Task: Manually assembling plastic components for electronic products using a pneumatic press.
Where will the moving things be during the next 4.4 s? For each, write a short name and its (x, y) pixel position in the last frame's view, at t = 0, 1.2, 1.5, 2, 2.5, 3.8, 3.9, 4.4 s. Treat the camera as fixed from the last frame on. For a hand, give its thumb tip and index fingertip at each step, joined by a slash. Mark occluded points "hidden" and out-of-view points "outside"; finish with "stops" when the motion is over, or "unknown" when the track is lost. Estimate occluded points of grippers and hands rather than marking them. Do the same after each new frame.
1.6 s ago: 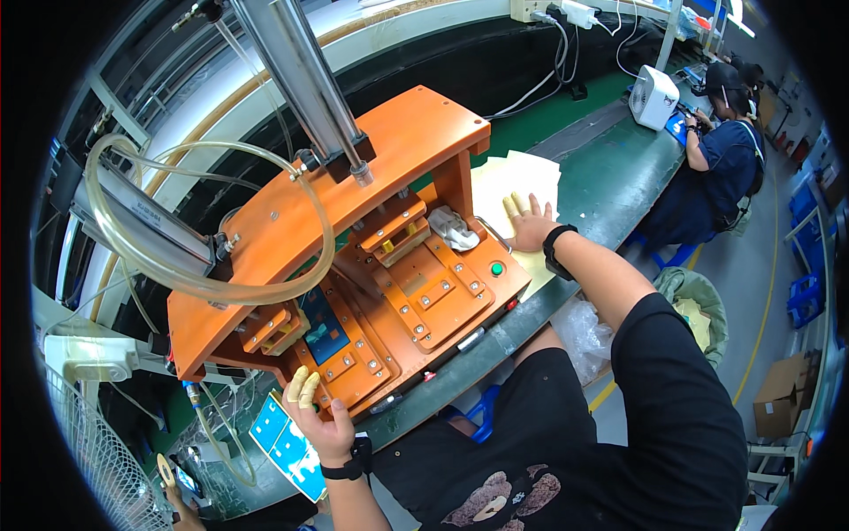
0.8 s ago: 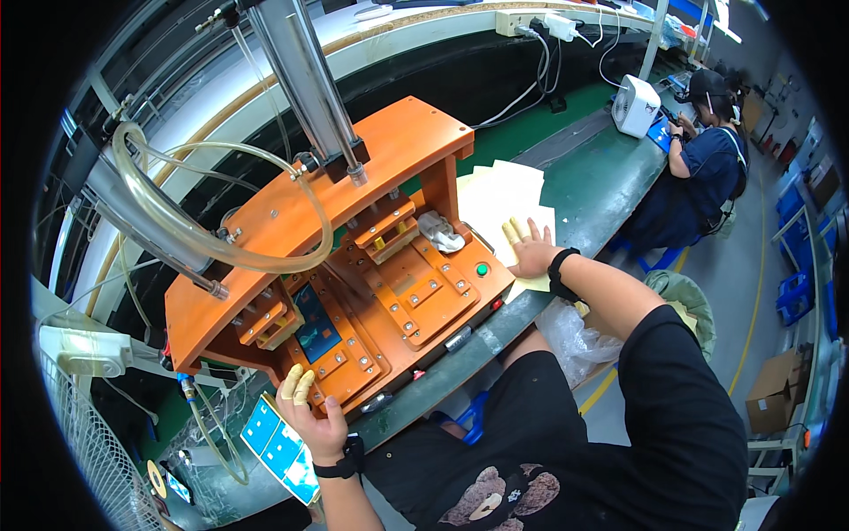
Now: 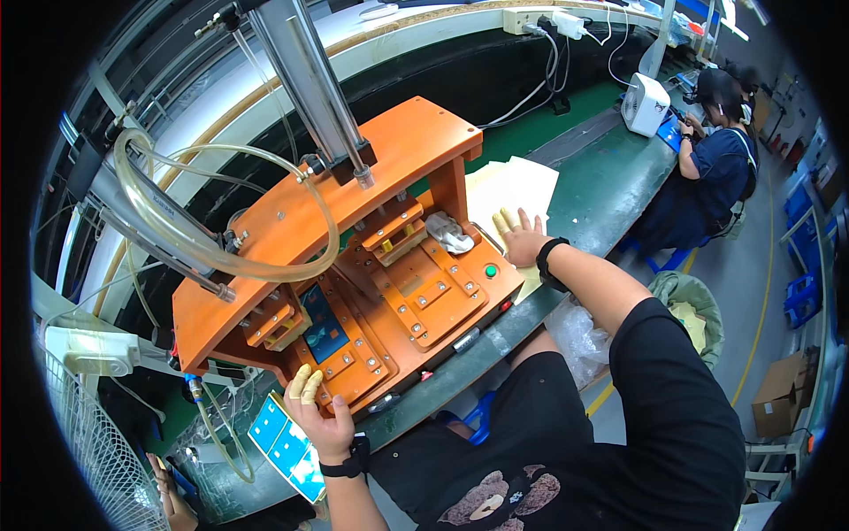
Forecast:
right hand: (501, 261)/(501, 223) (517, 283)/(521, 240) (513, 276)/(518, 240) (502, 258)/(511, 227) (498, 258)/(511, 228) (504, 265)/(505, 228) (502, 263)/(506, 226) (492, 254)/(509, 220)

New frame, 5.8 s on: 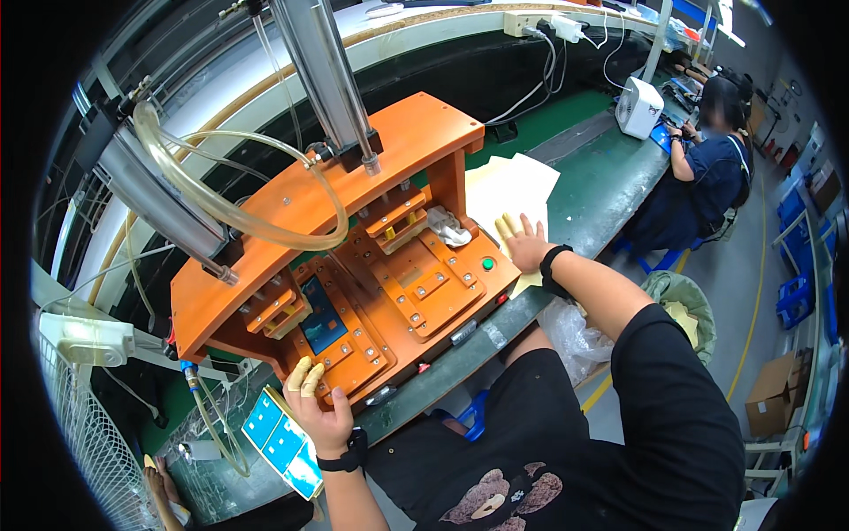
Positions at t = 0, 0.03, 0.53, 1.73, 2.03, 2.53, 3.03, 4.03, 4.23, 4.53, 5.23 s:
black plastic frame: (503, 131) (503, 131) (503, 131) (503, 131) (503, 131) (503, 131) (503, 131) hidden hidden hidden (541, 273)
left hand: (337, 388)/(320, 370) (337, 389)/(320, 370) (336, 388)/(318, 370) (336, 387)/(320, 369) (336, 388)/(320, 370) (335, 387)/(320, 371) (334, 386)/(319, 370) (328, 394)/(311, 376) (321, 401)/(298, 383) (322, 395)/(301, 378) (324, 411)/(329, 406)
right hand: (500, 262)/(503, 226) (499, 261)/(503, 225) (489, 250)/(504, 220) (504, 274)/(510, 242) (501, 273)/(506, 239) (501, 260)/(504, 231) (497, 257)/(504, 229) (475, 182)/(483, 164) (435, 177)/(458, 157) (438, 159)/(460, 151) (582, 331)/(536, 310)

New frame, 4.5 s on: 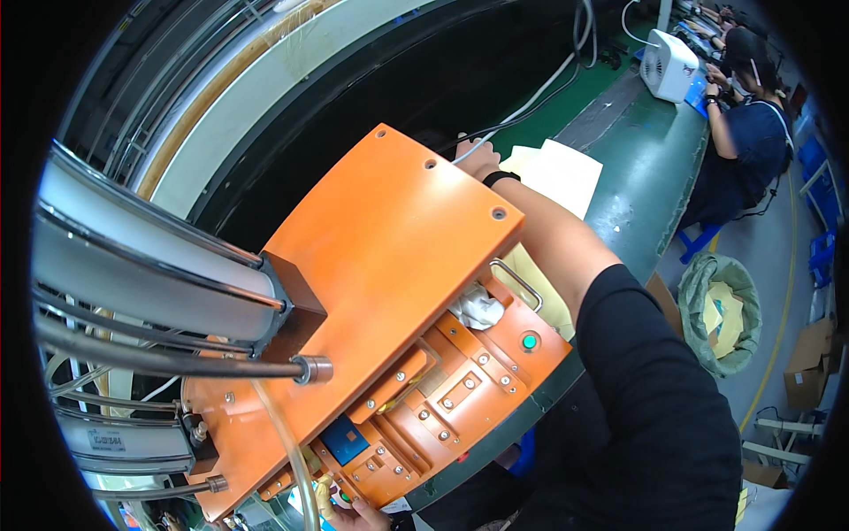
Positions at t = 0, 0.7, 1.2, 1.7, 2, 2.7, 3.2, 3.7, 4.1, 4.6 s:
black plastic frame: hidden (604, 400) (385, 523) (356, 471) (351, 468) (354, 480) stops
left hand: (357, 496)/(332, 478) (363, 513)/(367, 507) (461, 529)/(418, 524) (374, 474)/(345, 449) (384, 481)/(347, 445) (360, 509)/(338, 495) (390, 515)/(354, 505) (389, 515)/(354, 506) (371, 523)/(365, 520) outside
right hand: (440, 166)/(466, 148) (641, 430)/(588, 395) (475, 508)/(427, 497) (490, 479)/(458, 475) outside/(491, 509) unknown

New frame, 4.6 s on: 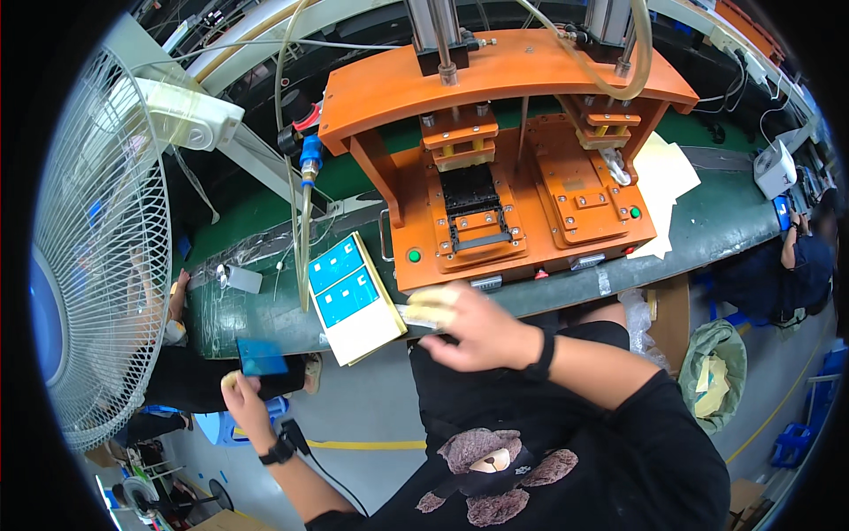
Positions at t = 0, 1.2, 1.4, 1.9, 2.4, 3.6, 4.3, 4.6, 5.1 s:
black plastic frame: (474, 206) (681, 159) (632, 148) hidden hidden hidden hidden hidden hidden
blue adhesive film: (261, 356) (468, 182) (466, 184) (475, 179) stops
left hand: (241, 374)/(244, 374) (418, 175)/(415, 144) (399, 174)/(399, 146) (382, 160)/(395, 136) (402, 173)/(399, 145) (454, 223)/(450, 196) (458, 247)/(444, 212) (455, 255)/(433, 218) (451, 250)/(428, 215)
right hand: (433, 338)/(416, 308) (699, 188)/(691, 183) (644, 144)/(636, 143) (636, 146)/(628, 150) (633, 133)/(625, 131) (672, 242)/(671, 231) (640, 183)/(656, 163) (591, 155)/(595, 134) (599, 164)/(607, 154)

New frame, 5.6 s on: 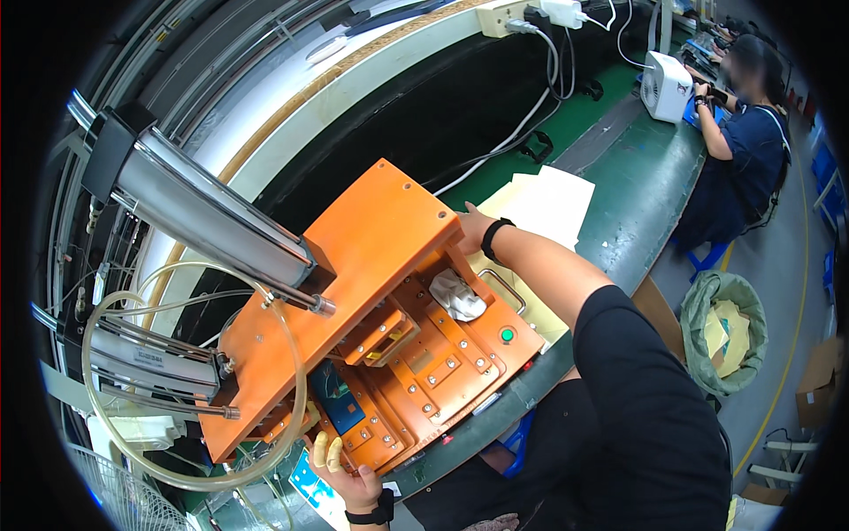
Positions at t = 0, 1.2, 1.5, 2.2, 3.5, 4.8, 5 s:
black plastic frame: (533, 146) (533, 146) (533, 146) (533, 146) (568, 284) (335, 449) (338, 451)
left hand: (365, 464)/(335, 440) (361, 459)/(336, 438) (360, 459)/(333, 438) (356, 467)/(337, 448) (359, 484)/(340, 470) (372, 458)/(342, 422) (360, 472)/(328, 445)
right hand: (452, 248)/(437, 228) (531, 213)/(546, 186) (538, 242)/(544, 210) (565, 308)/(539, 252) (609, 283)/(580, 287) (498, 468)/(485, 459) (498, 474)/(486, 464)

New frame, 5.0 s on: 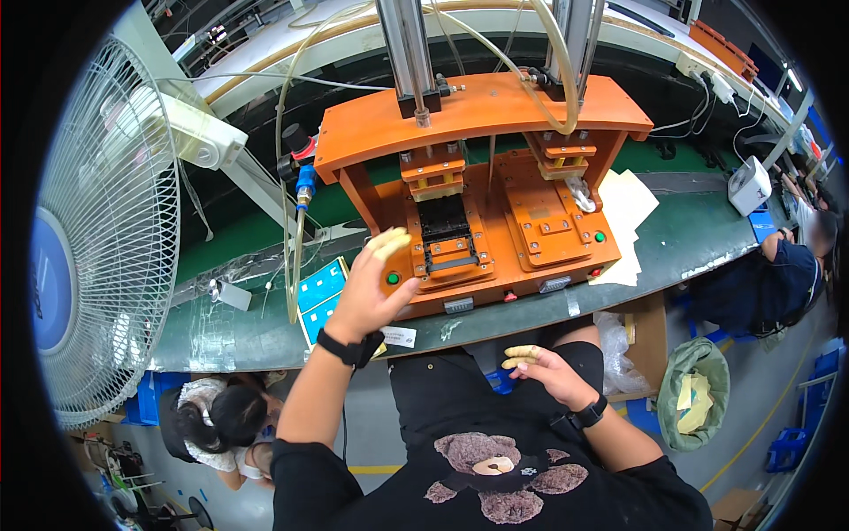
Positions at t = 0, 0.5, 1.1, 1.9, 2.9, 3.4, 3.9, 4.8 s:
black plastic frame: (446, 234) (446, 234) (446, 234) (446, 234) (662, 200) hidden hidden hidden
black plastic frame: (663, 147) (663, 147) (663, 147) (663, 147) (663, 147) (663, 147) (663, 147) (611, 153)
blue adhesive film: (320, 319) (320, 319) (329, 313) (299, 381) (440, 219) (451, 206) (470, 210) (470, 210)
left hand: (419, 287)/(411, 242) (395, 314)/(380, 280) (365, 320)/(346, 304) (279, 382)/(281, 369) (408, 203)/(409, 182) (393, 211)/(386, 193) (402, 228)/(393, 211) (412, 273)/(389, 249)
right hand: (520, 365)/(509, 354) (501, 367)/(490, 356) (404, 394)/(386, 365) (418, 347)/(401, 311) (689, 235)/(682, 231) (595, 163)/(589, 167) (653, 241)/(646, 243) (609, 155)/(625, 143)

